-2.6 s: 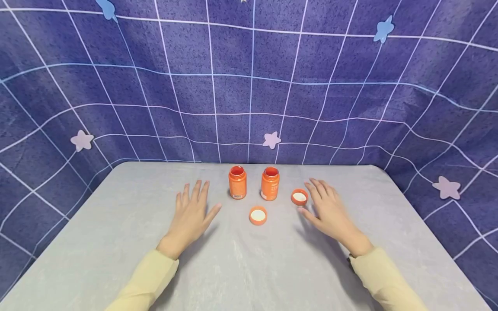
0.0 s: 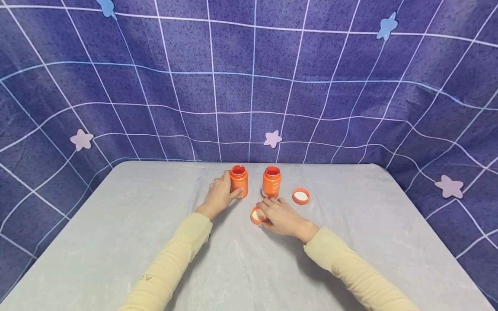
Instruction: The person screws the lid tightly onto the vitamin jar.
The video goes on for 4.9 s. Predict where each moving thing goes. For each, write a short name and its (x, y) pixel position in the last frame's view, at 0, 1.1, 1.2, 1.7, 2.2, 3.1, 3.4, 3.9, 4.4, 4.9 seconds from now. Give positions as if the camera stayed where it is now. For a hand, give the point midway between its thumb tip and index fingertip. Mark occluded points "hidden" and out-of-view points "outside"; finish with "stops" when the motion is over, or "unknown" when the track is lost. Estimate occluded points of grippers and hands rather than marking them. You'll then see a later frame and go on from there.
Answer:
orange vitamin jar: (239, 183) (239, 185) (239, 186) (240, 191) (242, 196) (246, 203) (247, 206) (248, 208) stops
orange jar lid: (258, 215) (265, 207) (266, 206) (269, 203) (269, 197) (268, 194) stops
left hand: (232, 181) (231, 186) (231, 187) (232, 193) (235, 198) (239, 205) (240, 207) (241, 210) stops
right hand: (254, 216) (259, 206) (260, 206) (263, 202) (264, 199) (262, 194) stops

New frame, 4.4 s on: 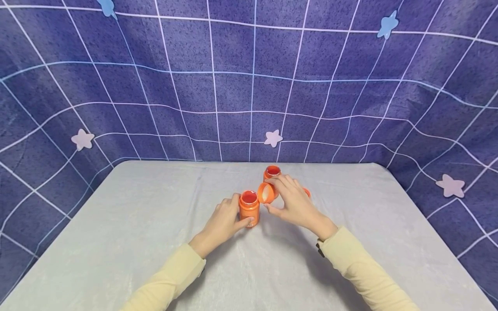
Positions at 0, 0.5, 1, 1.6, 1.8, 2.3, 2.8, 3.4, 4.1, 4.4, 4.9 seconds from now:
orange jar lid: (266, 193) (265, 193) (260, 192) (254, 194) (253, 195) (250, 195) stops
right hand: (261, 193) (259, 193) (255, 192) (249, 195) (248, 196) (245, 197) stops

